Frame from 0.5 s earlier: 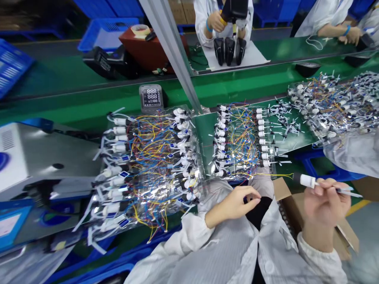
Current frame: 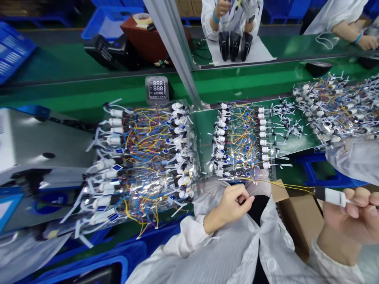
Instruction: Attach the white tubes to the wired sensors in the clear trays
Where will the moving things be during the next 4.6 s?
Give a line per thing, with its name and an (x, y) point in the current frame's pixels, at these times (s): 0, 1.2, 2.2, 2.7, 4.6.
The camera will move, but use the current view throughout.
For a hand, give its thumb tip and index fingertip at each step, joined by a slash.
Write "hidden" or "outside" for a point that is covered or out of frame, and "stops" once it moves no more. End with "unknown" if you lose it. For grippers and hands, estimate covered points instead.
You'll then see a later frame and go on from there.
white cylindrical wired component with tubes: (333, 196) (306, 184) (308, 187) (310, 190) hidden
left hand: (255, 196)/(250, 198) (253, 195)/(249, 192) (249, 193)/(248, 192) (242, 192)/(246, 191) (272, 196)/(273, 200)
right hand: (364, 204)/(370, 203) (323, 185)/(336, 185) (326, 188)/(340, 190) (329, 189)/(343, 191) unknown

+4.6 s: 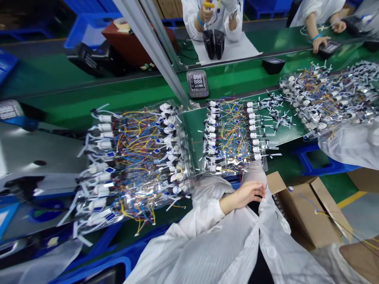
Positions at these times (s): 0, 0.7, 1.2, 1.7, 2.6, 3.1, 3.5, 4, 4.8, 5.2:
white cylindrical wired component with tubes: hidden hidden (298, 173) (261, 164) (259, 166) (259, 167) (260, 166) (258, 166) stops
left hand: (263, 184)/(265, 189) (272, 199)/(273, 195) (183, 210)/(193, 213) (246, 188)/(244, 182) (256, 174)/(253, 170) (258, 173)/(259, 169) (254, 171)/(253, 169) (254, 173)/(252, 170) (254, 175)/(253, 173) (254, 177)/(254, 174)

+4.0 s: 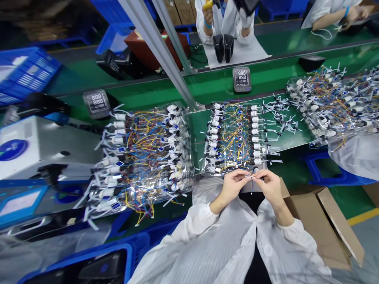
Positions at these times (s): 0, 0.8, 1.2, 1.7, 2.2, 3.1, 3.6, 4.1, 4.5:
white cylindrical wired component with tubes: (258, 161) (258, 161) (258, 161) (258, 161) (258, 161) (266, 162) (294, 178) (298, 177) (293, 174)
left hand: (251, 178)/(250, 174) (250, 180)/(250, 178) (251, 182)/(250, 179) (250, 190)/(244, 193) (233, 191)/(235, 181) (253, 206)/(258, 191) (255, 170)/(256, 161) (246, 162)/(246, 164) (244, 160)/(242, 163)
right hand: (253, 178)/(256, 178) (253, 178)/(257, 179) (253, 179)/(257, 182) (259, 179)/(264, 181) (252, 175)/(248, 175) (282, 161)/(284, 162) (333, 183)/(330, 183) (329, 177)/(327, 177) (321, 175)/(321, 173)

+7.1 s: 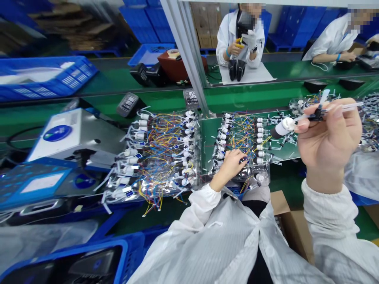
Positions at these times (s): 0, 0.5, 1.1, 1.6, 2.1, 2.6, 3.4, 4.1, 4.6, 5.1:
white cylindrical wired component with tubes: (284, 127) (288, 149) (264, 154) (276, 158) (291, 147) (297, 149) (292, 171) (260, 175) stops
left hand: (247, 161)/(248, 159) (248, 160)/(248, 161) (247, 161)/(248, 159) (246, 160)/(246, 160) (243, 159)/(244, 160) (249, 166)/(249, 153) (209, 183)/(214, 182) (248, 189)/(245, 183) (250, 192)/(247, 187) (250, 199)/(248, 194)
right hand: (336, 103)/(329, 111) (295, 129)/(296, 133) (257, 152)/(259, 156) (273, 143)/(275, 148) (300, 123)/(298, 128) (303, 123)/(300, 127) (301, 154)/(298, 159) (252, 188)/(254, 190) (251, 190)/(255, 191) (251, 195)/(254, 199)

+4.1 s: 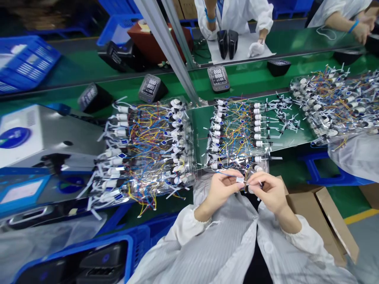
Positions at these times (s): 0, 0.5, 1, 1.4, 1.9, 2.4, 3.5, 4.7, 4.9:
white cylindrical wired component with tubes: (258, 170) (258, 170) (257, 170) (257, 170) (257, 170) (259, 157) (258, 169) stops
white cylindrical wired component with tubes: (258, 159) (258, 159) (258, 159) (258, 159) (258, 159) (258, 159) (258, 159) (306, 185) (311, 181)
left hand: (245, 186)/(242, 179) (248, 189)/(244, 183) (247, 195)/(246, 191) (248, 206)/(247, 201) (254, 206)/(256, 195) (257, 154)/(258, 131) (252, 170)/(256, 169) (253, 156)/(255, 155) (251, 157)/(252, 157)
right hand: (249, 185)/(251, 187) (248, 186)/(253, 188) (248, 191)/(252, 195) (251, 200)/(256, 204) (257, 198)/(261, 203) (266, 148)/(268, 148) (270, 155)/(273, 147) (343, 200)/(341, 198) (347, 198)/(348, 196)

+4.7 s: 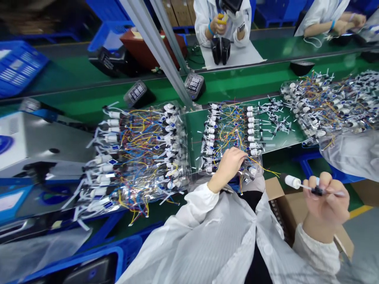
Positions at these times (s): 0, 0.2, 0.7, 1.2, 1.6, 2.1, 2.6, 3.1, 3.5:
white cylindrical wired component with tubes: (292, 181) (297, 178) (292, 177) (276, 182) (278, 186) (319, 206) (344, 185) (255, 160) (254, 160)
left hand: (246, 157)/(249, 156) (245, 159)/(246, 158) (243, 155)/(244, 157) (243, 156)/(244, 159) (241, 157)/(241, 160) (260, 191)/(263, 187) (211, 170)/(213, 167) (182, 166)/(184, 157) (248, 165)/(248, 162)
right hand: (328, 195)/(328, 194) (333, 193)/(333, 191) (325, 188)/(325, 185) (291, 188)/(291, 188) (300, 192)/(300, 191) unknown

